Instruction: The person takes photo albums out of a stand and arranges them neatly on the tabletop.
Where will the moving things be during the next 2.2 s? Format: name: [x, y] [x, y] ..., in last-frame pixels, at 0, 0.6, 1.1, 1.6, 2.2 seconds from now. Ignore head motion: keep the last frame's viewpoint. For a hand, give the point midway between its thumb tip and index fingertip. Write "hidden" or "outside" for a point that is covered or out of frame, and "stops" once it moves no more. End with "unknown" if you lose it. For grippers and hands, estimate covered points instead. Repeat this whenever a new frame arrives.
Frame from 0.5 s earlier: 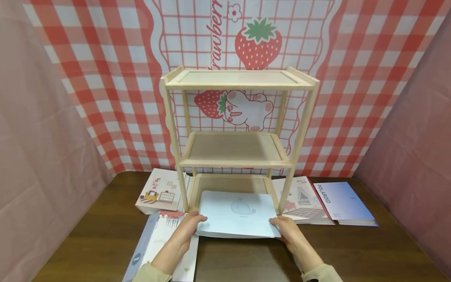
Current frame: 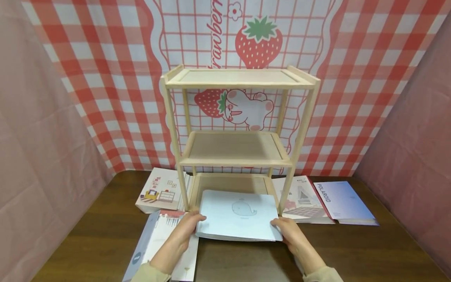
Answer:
light blue whale photo album: [239, 215] [241, 220] [242, 226] [243, 234] hidden

